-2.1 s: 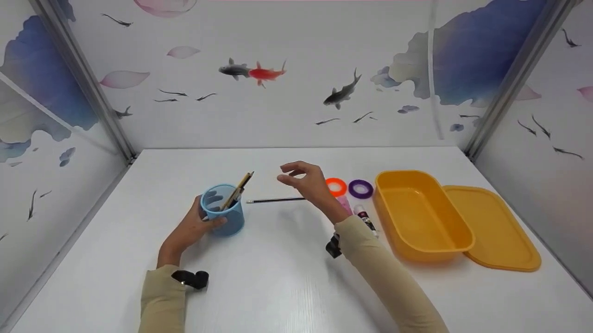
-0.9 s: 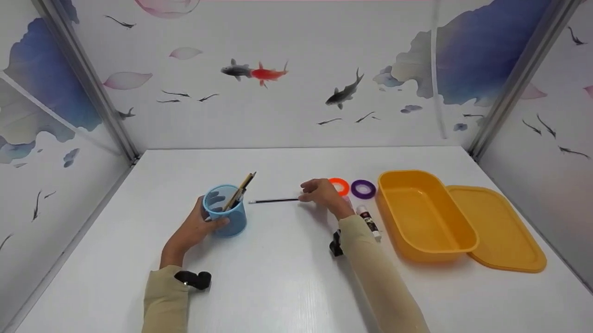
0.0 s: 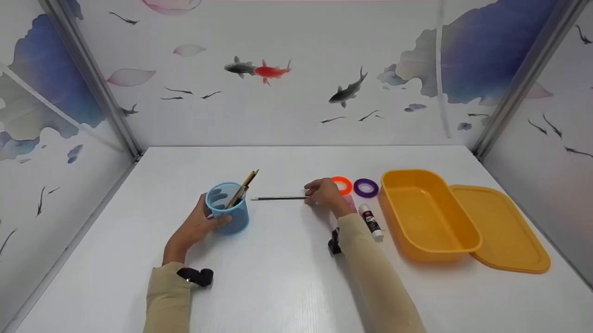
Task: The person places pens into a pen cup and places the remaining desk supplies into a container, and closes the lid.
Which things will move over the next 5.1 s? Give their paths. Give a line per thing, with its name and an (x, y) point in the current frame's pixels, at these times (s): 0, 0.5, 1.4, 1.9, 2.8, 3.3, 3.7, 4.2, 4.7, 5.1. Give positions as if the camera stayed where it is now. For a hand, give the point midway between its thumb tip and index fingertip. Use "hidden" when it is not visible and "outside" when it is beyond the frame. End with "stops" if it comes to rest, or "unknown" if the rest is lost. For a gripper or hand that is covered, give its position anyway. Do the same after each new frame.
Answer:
thin black pen: (280, 198) (279, 196) (280, 189) (286, 204) (260, 186) (252, 184) (246, 189) (239, 197) stops
right hand: (309, 197) (308, 197) (304, 181) (300, 168) (286, 157) (277, 157) (265, 168) (250, 183) (253, 185) (271, 187)

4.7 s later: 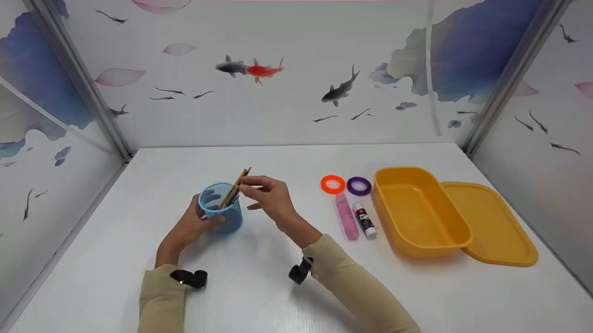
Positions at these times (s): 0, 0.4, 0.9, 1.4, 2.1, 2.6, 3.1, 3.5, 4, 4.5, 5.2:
left hand: (223, 205) (222, 205) (223, 205) (223, 205) (222, 205) (222, 206) (222, 205) (222, 206) (213, 208) (197, 187) (227, 176)
right hand: (246, 185) (264, 186) (298, 190) (348, 192) (398, 174) (441, 172) (461, 183) (459, 194) (455, 201) stops

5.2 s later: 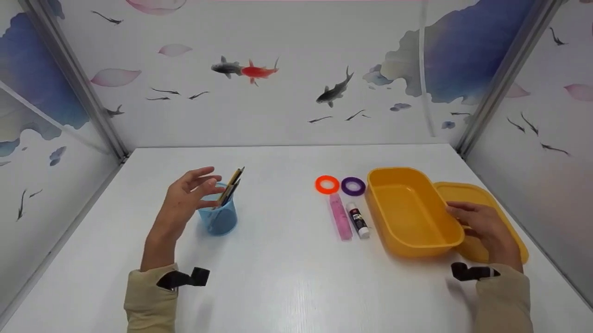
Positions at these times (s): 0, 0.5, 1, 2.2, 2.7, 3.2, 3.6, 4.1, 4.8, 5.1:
pink utility knife: (340, 217) (340, 217) (340, 217) (340, 217) (340, 217) (340, 217) (341, 218) (340, 219) (341, 220) (350, 211)
left hand: (221, 176) (267, 195) (297, 213) (326, 200) (330, 197) (335, 198) (342, 201) (343, 204) (345, 204) (354, 199)

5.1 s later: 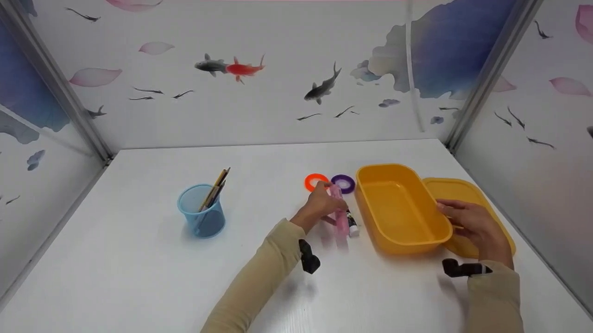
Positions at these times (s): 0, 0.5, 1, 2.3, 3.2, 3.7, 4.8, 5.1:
pink utility knife: (339, 209) (361, 204) (391, 209) (413, 224) (418, 223) stops
left hand: (343, 197) (367, 191) (395, 195) (406, 212) (380, 184) (350, 189) (346, 204) (351, 208)

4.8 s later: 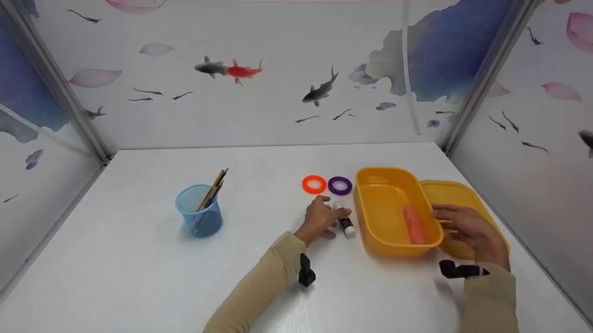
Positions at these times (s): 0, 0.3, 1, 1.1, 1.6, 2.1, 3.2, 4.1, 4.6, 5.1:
black and white glue stick: (344, 220) (344, 220) (343, 222) (342, 221) (340, 213) (348, 200) (397, 211) (404, 227) stops
left hand: (343, 205) (347, 209) (348, 214) (346, 213) (345, 207) (355, 194) (400, 204) (401, 204) (376, 185) (348, 178)

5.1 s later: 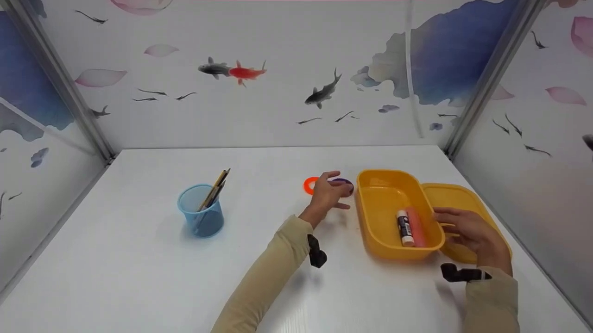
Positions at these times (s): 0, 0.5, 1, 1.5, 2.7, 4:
left hand: (350, 180) (332, 176) (321, 173) (314, 172) (318, 182) (316, 184)

